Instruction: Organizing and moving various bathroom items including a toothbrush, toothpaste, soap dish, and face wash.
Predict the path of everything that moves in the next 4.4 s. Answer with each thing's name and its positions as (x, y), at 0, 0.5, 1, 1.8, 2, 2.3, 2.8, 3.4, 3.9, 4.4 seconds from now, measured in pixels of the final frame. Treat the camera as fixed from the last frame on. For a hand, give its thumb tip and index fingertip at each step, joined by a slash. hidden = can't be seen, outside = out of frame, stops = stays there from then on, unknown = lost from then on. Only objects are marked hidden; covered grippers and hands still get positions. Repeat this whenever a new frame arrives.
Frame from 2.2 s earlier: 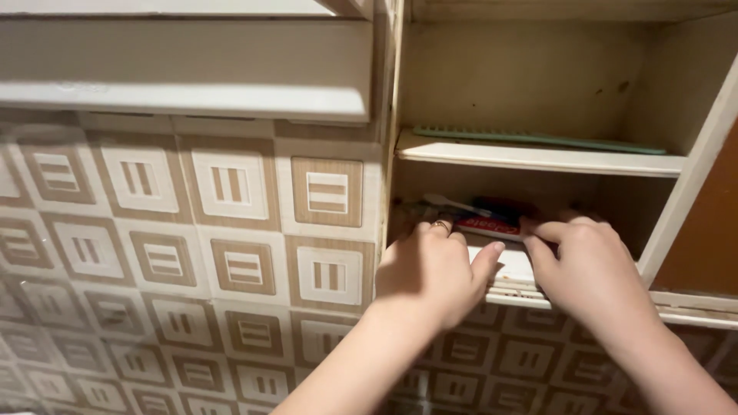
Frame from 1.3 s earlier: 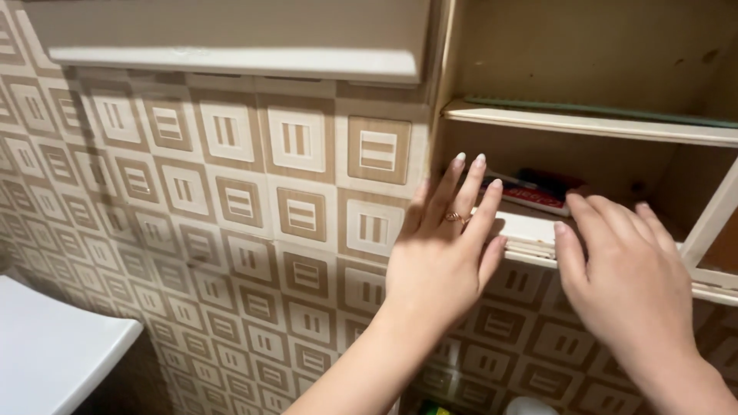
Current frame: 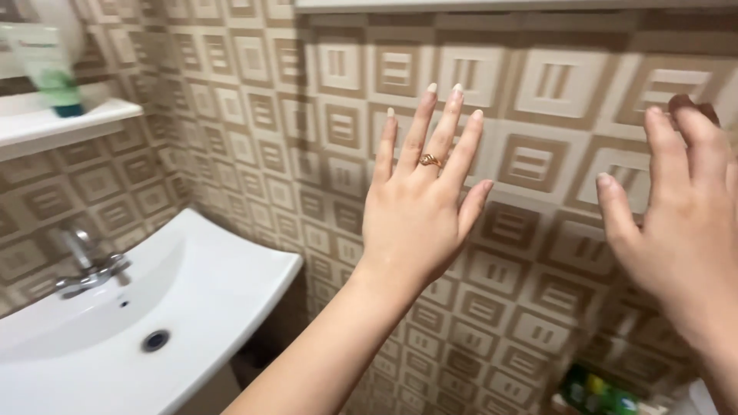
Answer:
left hand: (487, 183)/(475, 113) (326, 206)/(297, 142) (254, 206)/(206, 145) (168, 205)/(101, 154) (135, 206)/(64, 155) (45, 199)/outside outside outside outside outside
right hand: (611, 182)/(657, 124) (453, 182)/(473, 130) (366, 163)/(376, 109) (280, 161)/(281, 107) (251, 156)/(252, 103) (190, 150)/(190, 94) (122, 156)/(117, 100) (100, 131)/(96, 84) (95, 116)/(101, 79) (79, 104)/(108, 75)

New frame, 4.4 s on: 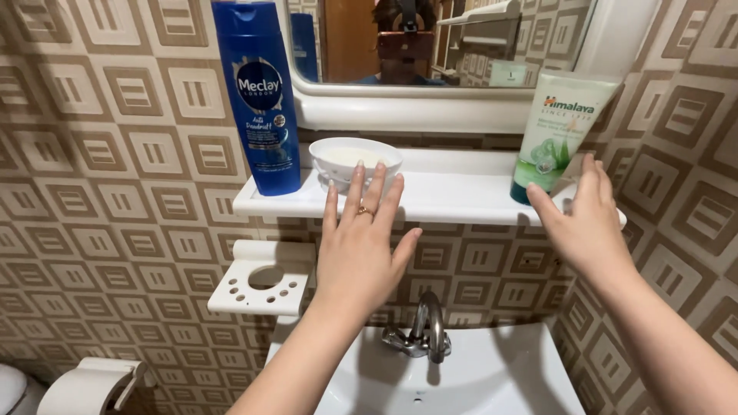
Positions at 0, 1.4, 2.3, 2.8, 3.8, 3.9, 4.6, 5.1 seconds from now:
green and white Himalaya face wash tube: (558, 135) (572, 129) (508, 191) (409, 293) outside outside hidden hidden
left hand: (414, 229)/(396, 177) (408, 226)/(390, 174) (444, 245)/(420, 178) (429, 347)/(416, 268) outside outside unknown
right hand: (532, 190)/(596, 155) (537, 173)/(586, 153) (487, 242)/(527, 207) (432, 341)/(475, 302) outside outside unknown

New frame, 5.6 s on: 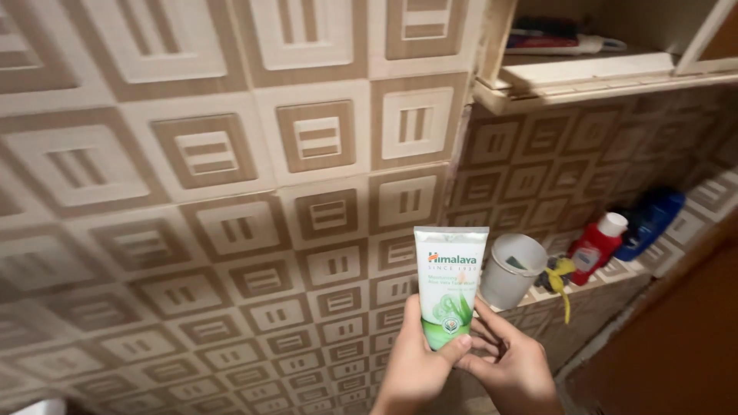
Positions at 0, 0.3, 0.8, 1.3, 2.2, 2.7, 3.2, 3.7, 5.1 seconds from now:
green and white Himalaya face wash tube: (449, 286) (477, 285) (568, 281) (662, 304) (695, 287) (692, 290) (674, 268) (648, 255) (644, 243)
left hand: (466, 337)/(451, 299) (490, 335)/(477, 296) (574, 329)/(558, 288) (671, 355)/(647, 310) (690, 312)/(668, 271) (620, 311)/(603, 263) (615, 315)/(590, 269) (617, 319)/(592, 274) (619, 309)/(598, 267)
right hand: (459, 356)/(470, 298) (484, 358)/(498, 301) (570, 349)/(572, 299) (668, 349)/(651, 325) (669, 319)/(672, 300) (675, 308)/(689, 293) (665, 284)/(671, 268) (638, 268)/(650, 252) (630, 267)/(634, 248)

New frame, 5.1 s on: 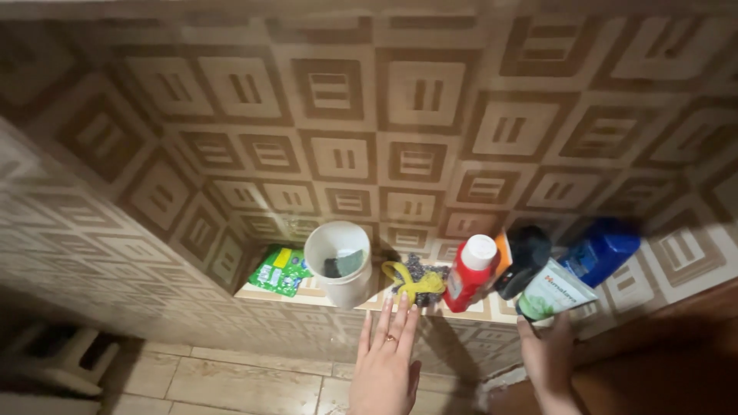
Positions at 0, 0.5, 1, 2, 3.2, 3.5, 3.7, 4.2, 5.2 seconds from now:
left hand: (416, 367)/(410, 306) (348, 393)/(333, 331) outside/(214, 383) outside outside outside outside outside outside
right hand: (521, 316)/(547, 294) (476, 335)/(523, 312) (373, 368)/(416, 327) outside/(104, 406) outside outside outside outside outside

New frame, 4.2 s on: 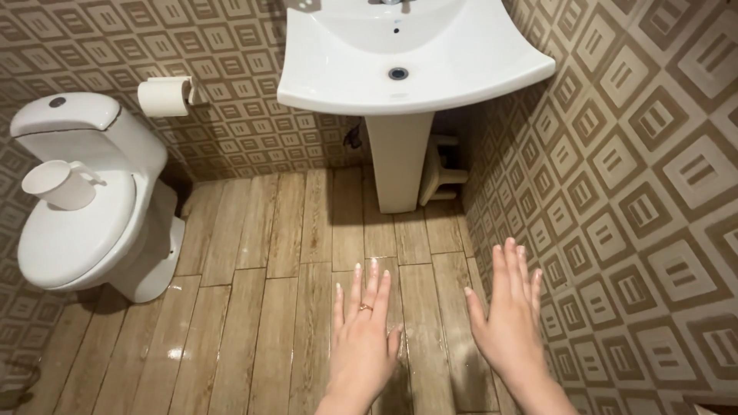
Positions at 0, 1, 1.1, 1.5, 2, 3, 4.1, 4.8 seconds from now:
left hand: (398, 328)/(385, 268) (342, 207)/(333, 162) (332, 196)/(324, 150) (325, 162)/(321, 120) (344, 114)/(336, 78) (357, 51)/(348, 17) outside outside
right hand: (470, 289)/(502, 245) (415, 183)/(438, 141) (407, 170)/(431, 130) (393, 140)/(416, 102) (406, 90)/(425, 55) (408, 37)/(422, 6) outside outside

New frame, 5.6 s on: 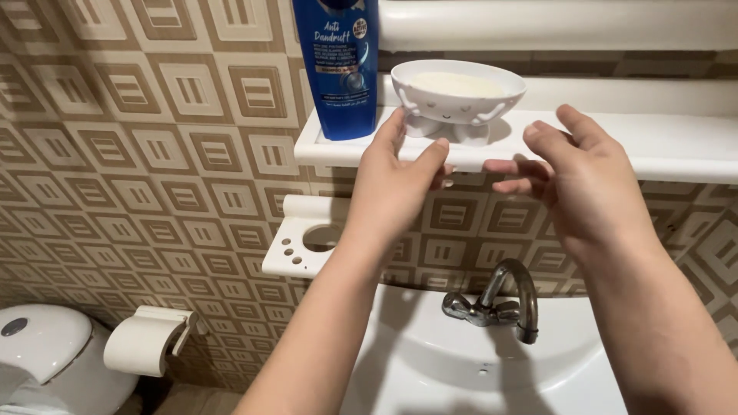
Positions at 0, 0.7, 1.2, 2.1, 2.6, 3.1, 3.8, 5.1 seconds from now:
white oval soap dish with soap: (458, 95) (457, 94) (482, 92) (534, 172) (513, 244) (351, 295) (97, 393) (101, 289)
left hand: (444, 142)/(405, 105) (436, 123)/(399, 85) (450, 129)/(414, 86) (486, 197)/(438, 159) (467, 267)/(422, 230) (280, 332)/(272, 282) outside/(24, 390) (57, 308)/(55, 291)
right hand: (537, 129)/(561, 112) (507, 110)/(488, 104) (555, 81)/(526, 103) (634, 175)/(596, 182) (601, 248)/(562, 240) (444, 294)/(425, 288) (205, 367)/(210, 362) (158, 280)/(166, 285)

